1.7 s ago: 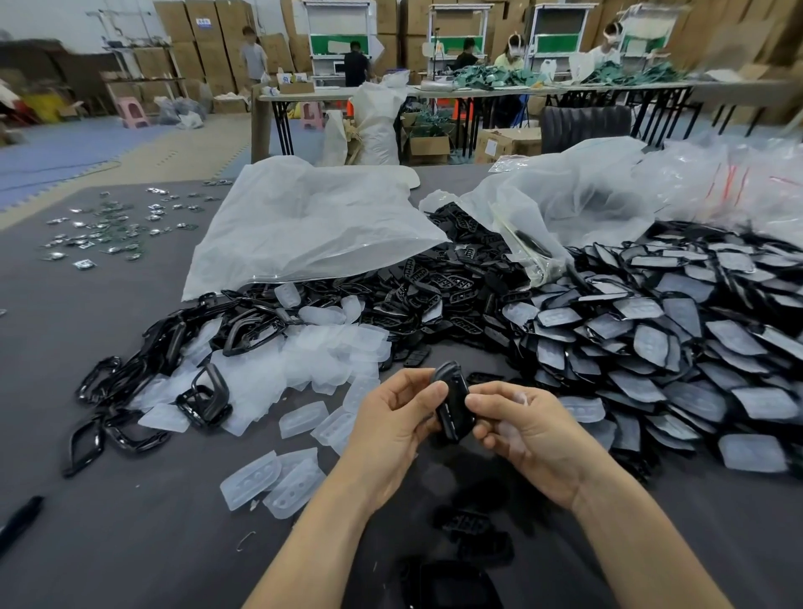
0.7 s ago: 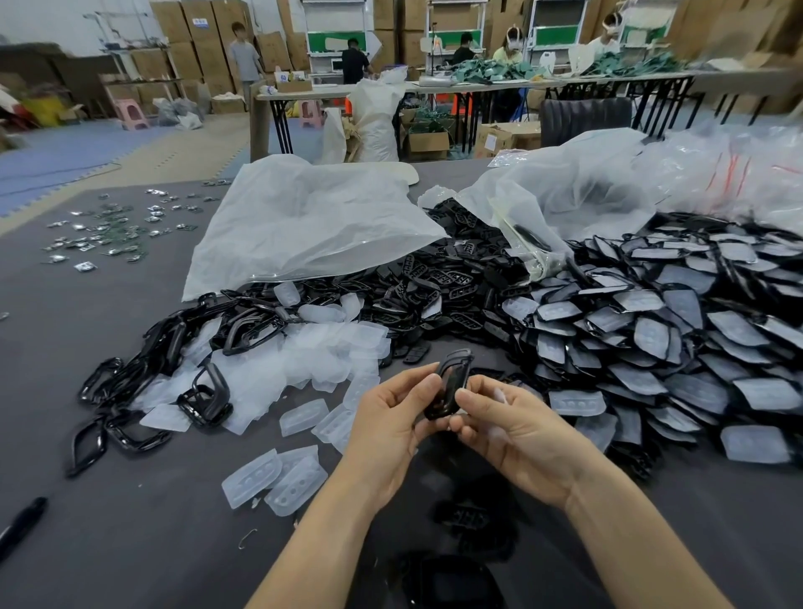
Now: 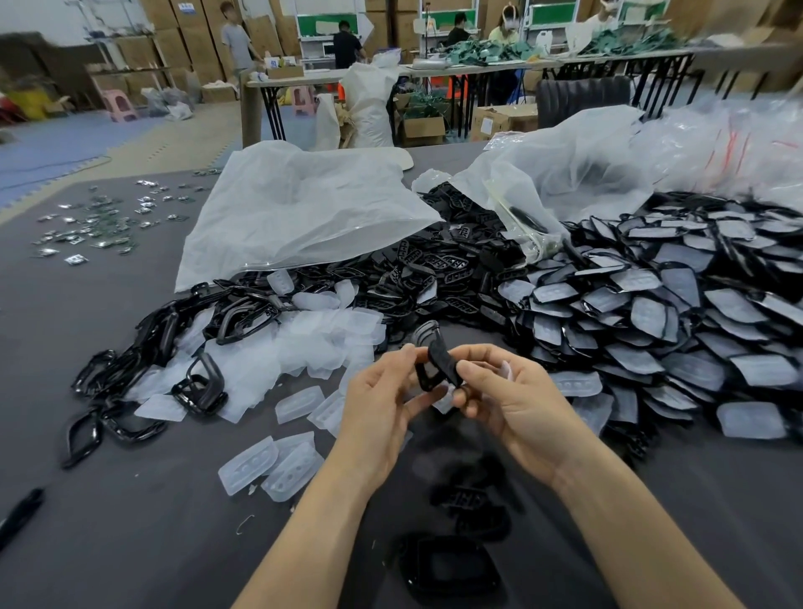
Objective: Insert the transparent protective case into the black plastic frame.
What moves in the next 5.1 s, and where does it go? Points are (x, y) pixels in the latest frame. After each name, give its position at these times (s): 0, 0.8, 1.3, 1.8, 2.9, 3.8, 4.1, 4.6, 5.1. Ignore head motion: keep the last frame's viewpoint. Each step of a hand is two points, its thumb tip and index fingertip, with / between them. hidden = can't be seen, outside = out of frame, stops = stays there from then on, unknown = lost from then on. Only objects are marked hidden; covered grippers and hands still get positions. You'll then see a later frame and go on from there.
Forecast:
black plastic frame: (429, 355) (432, 360) (443, 369) (437, 361) (446, 359) (441, 354) (453, 354) (453, 361) (449, 356)
black button insert: (445, 363) (453, 351) (459, 352) (457, 360) (463, 360) (473, 338) (464, 347) (470, 353) (463, 354)
transparent protective case: (504, 375) (523, 369) (515, 385) (506, 401) (523, 374) (512, 387) (511, 370) hidden hidden
left hand: (417, 347)/(443, 359) (434, 363)/(440, 370) (446, 369)/(450, 382) (428, 357)/(445, 357) (437, 366)/(422, 325) (433, 369)/(431, 340) (441, 363)/(450, 349) (451, 365)/(471, 353) (443, 362)/(474, 362)
right hand: (453, 367)/(445, 360) (471, 354)/(463, 345) (477, 349)/(469, 350) (469, 358)/(466, 363) (467, 366)/(479, 359) (476, 349)/(485, 344) (461, 355)/(469, 357) (459, 360)/(472, 356) (456, 365)/(467, 349)

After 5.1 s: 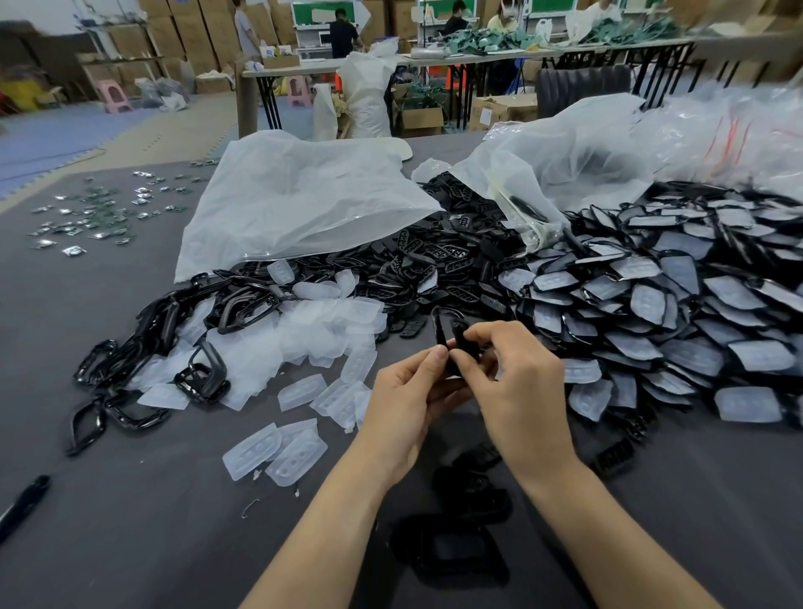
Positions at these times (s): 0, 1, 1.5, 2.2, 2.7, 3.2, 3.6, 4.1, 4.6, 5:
black plastic frame: (449, 343) (450, 347) (449, 361) (463, 360) (442, 359) (455, 368) (468, 373) (458, 361) (439, 352) (438, 352)
black button insert: (463, 342) (455, 346) (450, 360) (465, 359) (442, 359) (457, 367) (469, 372) (459, 360) (440, 351) (440, 350)
transparent protective case: hidden hidden hidden hidden (526, 362) (521, 361) (510, 371) (496, 365) (478, 337) (477, 340)
left hand: (443, 349)/(474, 349) (448, 351)/(477, 354) (453, 369)/(471, 352) (460, 374)/(473, 369) (445, 360)/(460, 354) (461, 366)/(475, 370) (473, 375)/(490, 379) (460, 364)/(482, 363) (442, 353)/(464, 350) (443, 350)/(468, 350)
right hand: (456, 352)/(467, 336) (451, 354)/(453, 344) (457, 364)/(458, 352) (471, 342)/(479, 347) (508, 308)/(478, 309) (530, 340)/(486, 311) (506, 357)/(486, 321) (494, 343)/(468, 305) (478, 334)/(477, 338) (483, 326)/(489, 331)

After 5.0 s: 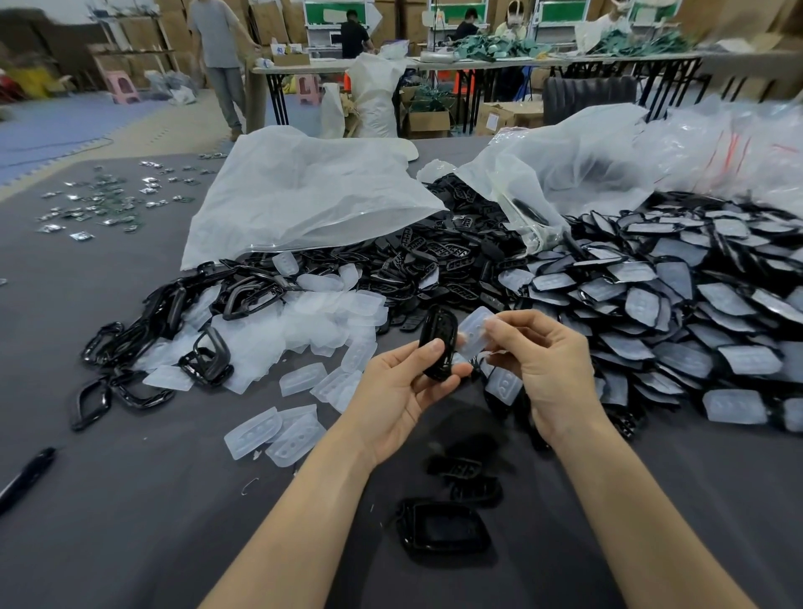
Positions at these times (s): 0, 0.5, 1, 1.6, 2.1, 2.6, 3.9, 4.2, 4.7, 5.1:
black plastic frame: (438, 343) (436, 341) (436, 342) (443, 347) (457, 354) (467, 359) (472, 373) stops
transparent protective case: (476, 333) (486, 330) (488, 337) (479, 350) (463, 355) (468, 358) (474, 371) stops
left hand: (443, 341)/(466, 342) (443, 341)/(466, 338) (441, 342)/(466, 339) (445, 348)/(464, 341) (472, 347)/(482, 353) (474, 357)/(488, 358) (464, 359)/(488, 369) (457, 361)/(482, 370) (453, 360)/(482, 343) (455, 364)/(479, 332)
right hand: (482, 320)/(487, 324) (479, 339)/(477, 310) (478, 332)/(492, 327) (472, 335)/(479, 326) (468, 338)/(474, 331) (466, 341)/(483, 333) (482, 356)/(480, 348) (469, 344)/(470, 350) (476, 333)/(475, 343) (475, 335)/(474, 345)

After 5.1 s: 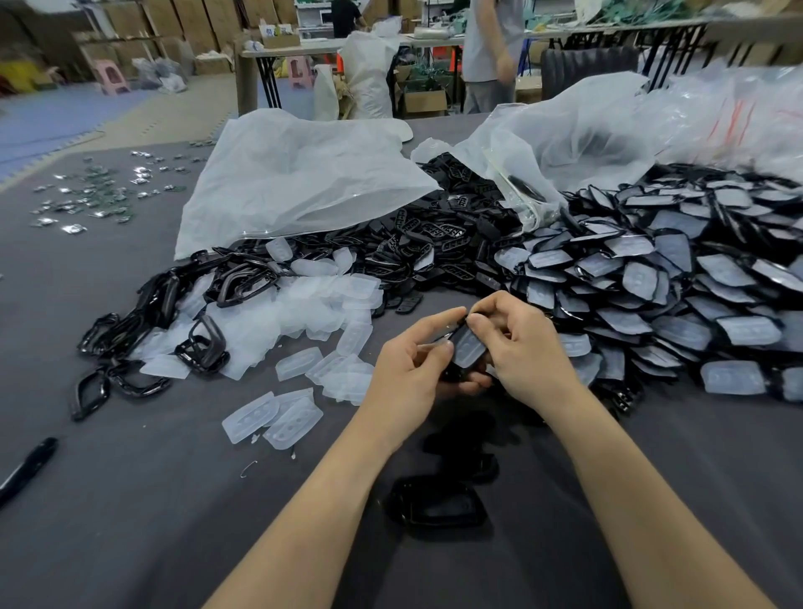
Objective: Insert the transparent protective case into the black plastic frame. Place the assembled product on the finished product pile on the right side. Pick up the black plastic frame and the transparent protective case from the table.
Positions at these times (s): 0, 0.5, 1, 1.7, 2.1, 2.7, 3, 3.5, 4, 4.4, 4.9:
black plastic frame: (465, 347) (457, 349) (446, 340) (466, 343) (480, 331) (485, 330) (622, 217) hidden hidden hidden hidden
transparent protective case: (468, 347) (457, 347) (446, 337) (467, 343) (474, 338) (485, 330) (622, 217) hidden hidden hidden hidden
black button insert: (408, 303) (408, 303) (408, 303) (408, 303) (408, 303) (408, 303) (408, 303) (408, 303) (425, 300) (439, 297) (459, 293)
left hand: (449, 344)/(472, 311) (475, 357)/(472, 305) (459, 344)/(452, 297) (450, 340)/(466, 331) (478, 352)/(493, 327) (478, 364)/(492, 321) (443, 351)/(451, 313) (366, 340)/(387, 301) (304, 313)/(312, 267) (274, 272)/(267, 286) (393, 309)/(397, 287)
right hand: (469, 313)/(468, 323) (459, 319)/(458, 327) (453, 322)/(443, 315) (473, 311)/(471, 324) (487, 311)/(480, 321) (495, 304)/(488, 312) (642, 203)/(650, 216) (631, 216)/(634, 210) (393, 300)/(406, 289) (393, 328)/(411, 317) (451, 297)/(455, 295)

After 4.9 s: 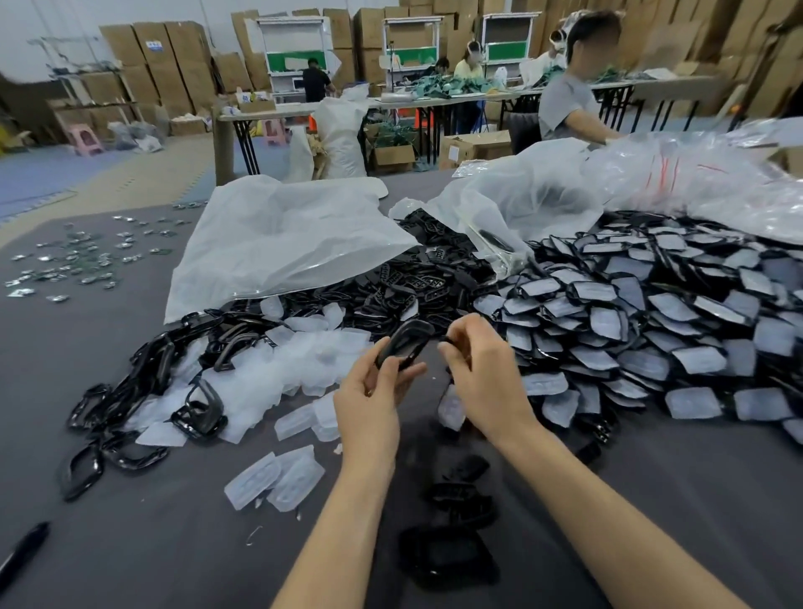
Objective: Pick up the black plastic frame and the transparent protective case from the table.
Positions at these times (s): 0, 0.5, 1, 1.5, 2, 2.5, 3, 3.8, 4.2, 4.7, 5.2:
black plastic frame: (404, 344) (434, 346) (439, 346) (435, 343) (449, 356) (456, 364) (457, 366) (451, 373) (449, 378) stops
black button insert: (448, 340) (474, 348) (466, 347) (478, 351) (461, 356) (456, 368) (458, 368) (452, 374) (450, 378) stops
left hand: (388, 358)/(391, 337) (420, 361)/(421, 348) (427, 363)/(428, 344) (425, 362)/(428, 339) (432, 369)/(436, 347) (433, 373)/(439, 349) (436, 373)/(443, 347) (429, 364)/(430, 344) (429, 362)/(434, 344) (432, 361)/(436, 347) (441, 373)/(433, 339)
right hand: (441, 344)/(445, 342) (482, 341)/(476, 339) (480, 339)/(473, 336) (473, 351)/(468, 341) (474, 359)/(463, 345) (464, 365)/(461, 362) (462, 368)/(468, 351) (457, 374)/(454, 365) (448, 379)/(448, 370) (450, 377)/(444, 376) (449, 377)/(448, 379)

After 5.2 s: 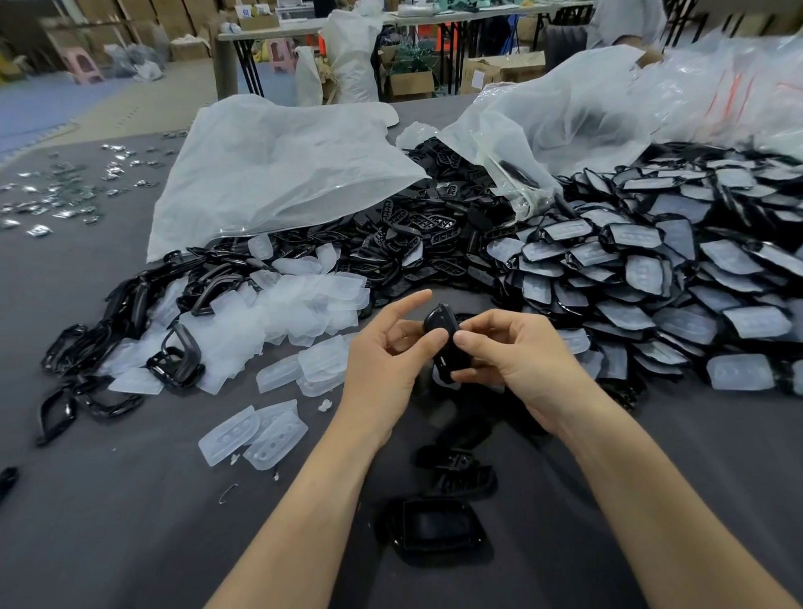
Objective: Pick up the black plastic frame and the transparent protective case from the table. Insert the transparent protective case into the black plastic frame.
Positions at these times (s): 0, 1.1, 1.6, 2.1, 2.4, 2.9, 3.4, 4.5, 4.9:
black plastic frame: (447, 343) (317, 302) (320, 311) (323, 321) (393, 336) (402, 330) (405, 330) (426, 335) (418, 332)
black button insert: (447, 343) hidden hidden hidden (393, 336) (402, 330) (405, 330) (426, 335) (418, 332)
transparent protective case: hidden hidden hidden (411, 312) (466, 292) (459, 299) (470, 314) (467, 324) (452, 323)
left hand: (442, 332)/(434, 292) (350, 290)/(355, 284) unknown
right hand: (451, 336)/(449, 339) (445, 337)/(440, 327) (343, 357)/(350, 347) (427, 309)/(422, 336) (469, 299)/(495, 295) (452, 313)/(477, 306) (463, 308)/(475, 304) (470, 298)/(475, 315) (458, 312)/(458, 306)

